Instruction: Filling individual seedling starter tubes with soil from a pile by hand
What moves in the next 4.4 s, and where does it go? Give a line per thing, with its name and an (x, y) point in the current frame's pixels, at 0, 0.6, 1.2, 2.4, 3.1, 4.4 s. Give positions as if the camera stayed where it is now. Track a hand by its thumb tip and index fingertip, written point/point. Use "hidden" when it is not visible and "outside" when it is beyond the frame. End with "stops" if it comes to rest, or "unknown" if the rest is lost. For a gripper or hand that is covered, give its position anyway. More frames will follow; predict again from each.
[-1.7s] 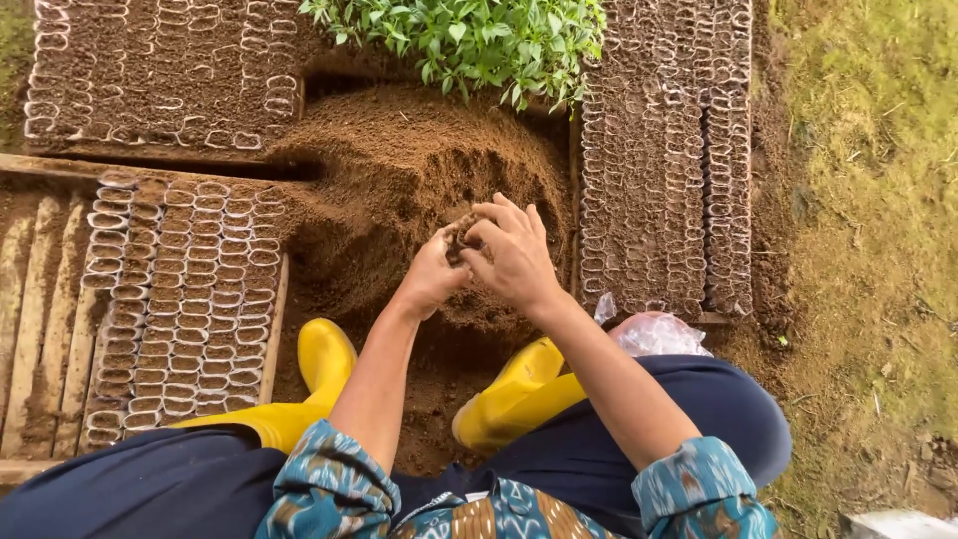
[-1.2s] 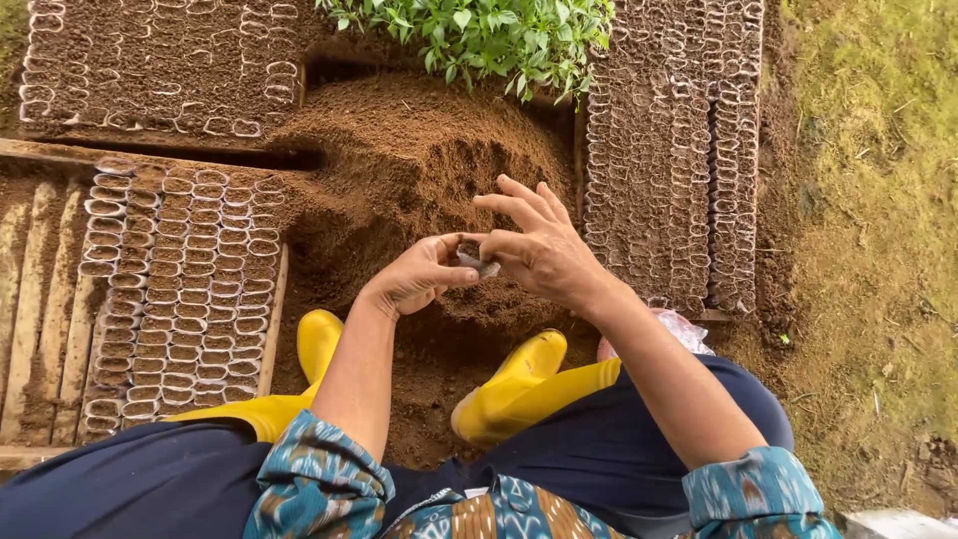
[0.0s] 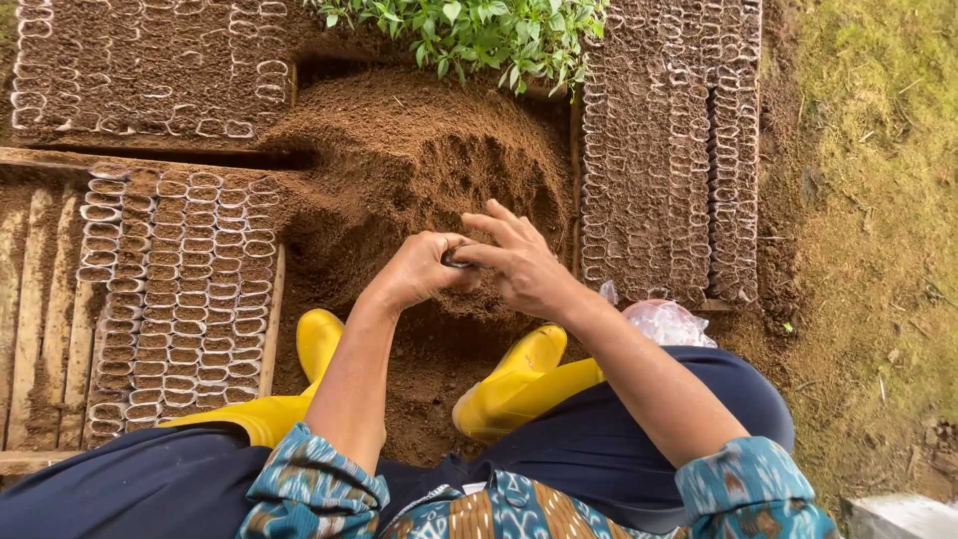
small clear plastic seedling tube: (457, 258) (451, 237) (446, 237) (451, 256) (447, 242) (449, 251)
left hand: (478, 280)/(482, 257) (469, 253)/(465, 220) (464, 252)/(465, 222) (478, 274)/(474, 253) (465, 260)/(461, 235) (470, 272)/(470, 243)
right hand: (513, 265)/(447, 253) (464, 276)/(472, 236) (506, 194)/(495, 206) (505, 261)/(447, 248) (513, 242)/(459, 225) (504, 261)/(440, 236)

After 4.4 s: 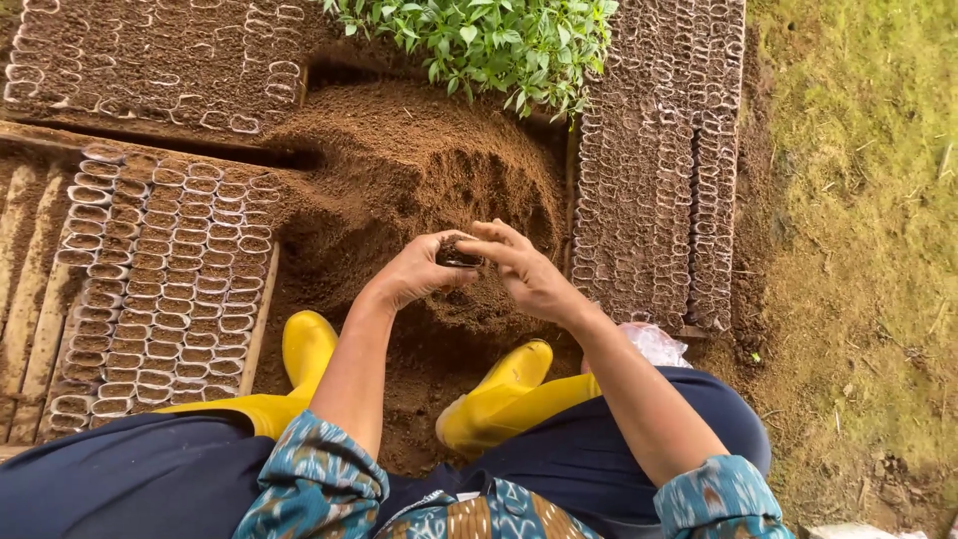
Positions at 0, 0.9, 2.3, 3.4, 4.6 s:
small clear plastic seedling tube: (457, 255) (472, 233) (463, 254) (462, 261) (46, 281)
left hand: (475, 277)/(475, 250) (472, 215)/(468, 213) (474, 272)/(486, 249) (481, 284)/(479, 232) (50, 282)/(26, 271)
right hand: (511, 267)/(452, 239) (468, 256)/(484, 203) (521, 269)/(469, 222) (465, 270)/(463, 241) (511, 242)/(504, 219)

